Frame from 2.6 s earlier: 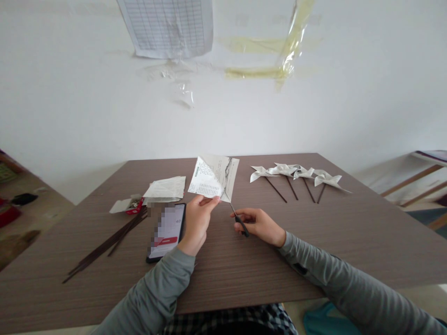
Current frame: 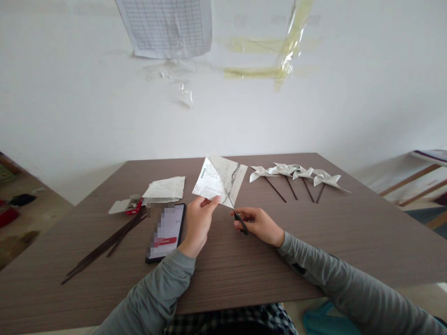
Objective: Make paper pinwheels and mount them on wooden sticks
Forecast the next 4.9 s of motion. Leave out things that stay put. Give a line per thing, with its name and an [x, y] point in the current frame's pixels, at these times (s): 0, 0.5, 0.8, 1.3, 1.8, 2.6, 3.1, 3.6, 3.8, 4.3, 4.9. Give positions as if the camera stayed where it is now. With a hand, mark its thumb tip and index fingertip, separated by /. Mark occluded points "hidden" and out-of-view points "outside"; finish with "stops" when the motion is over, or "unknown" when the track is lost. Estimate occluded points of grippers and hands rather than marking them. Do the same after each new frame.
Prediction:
printed paper square: [219, 181] [219, 181] [220, 181] [220, 181] [220, 181] [216, 182] [230, 194] [231, 197] [230, 198] [231, 200] [237, 185]
black-handled scissors: [236, 215] [236, 214] [236, 213] [236, 213] [236, 213] [247, 209] [258, 189] [255, 197] [252, 200] [249, 201] [257, 194]
left hand: [222, 195]/[218, 198] [223, 195]/[219, 199] [224, 195]/[220, 198] [223, 195]/[219, 199] [223, 196]/[219, 198] [215, 195]/[214, 197] [221, 204]/[222, 204] [220, 203]/[218, 207] [218, 201]/[217, 204] [215, 199]/[215, 202] [227, 203]/[223, 204]
right hand: [230, 225]/[227, 218] [230, 225]/[227, 217] [230, 224]/[228, 217] [229, 223]/[228, 217] [231, 223]/[228, 217] [241, 215]/[237, 207] [255, 194]/[252, 184] [251, 201]/[249, 192] [249, 205]/[247, 196] [246, 208]/[244, 199] [247, 197]/[251, 191]

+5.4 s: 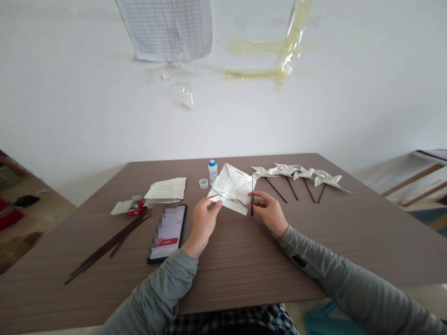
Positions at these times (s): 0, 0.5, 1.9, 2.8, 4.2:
printed paper square: [232, 189] [233, 186] [222, 182] [212, 177] [212, 176]
black-handled scissors: [252, 198] [252, 197] [248, 204] [245, 209] [236, 215]
left hand: [221, 201]/[221, 204] [234, 207]/[234, 209] [225, 202]/[223, 207] [221, 195]/[216, 199] [224, 195]/[217, 198]
right hand: [244, 204]/[246, 196] [242, 203]/[247, 196] [240, 207]/[240, 199] [237, 212]/[234, 207] [231, 222]/[227, 219]

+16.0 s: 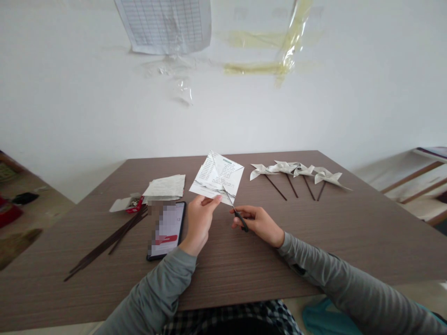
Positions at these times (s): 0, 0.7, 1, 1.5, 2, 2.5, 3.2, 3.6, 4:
printed paper square: [217, 178] [218, 178] [220, 183] [217, 191] [223, 193] [228, 200] [234, 208] [236, 210] [236, 211]
black-handled scissors: [236, 213] [237, 212] [236, 212] [240, 214] [249, 208] [250, 205] [250, 205] [247, 210] [245, 213]
left hand: [224, 195]/[219, 192] [222, 195]/[217, 197] [221, 195]/[217, 193] [218, 197]/[215, 195] [218, 206]/[218, 203] [217, 212]/[209, 191] [229, 220]/[234, 211] [233, 223]/[237, 215] [233, 222]/[235, 217]
right hand: [228, 221]/[226, 215] [229, 221]/[228, 216] [229, 223]/[227, 216] [233, 221]/[232, 219] [245, 212]/[243, 206] [251, 209]/[244, 203] [251, 208]/[247, 207] [248, 211]/[245, 213] [247, 212]/[242, 211]

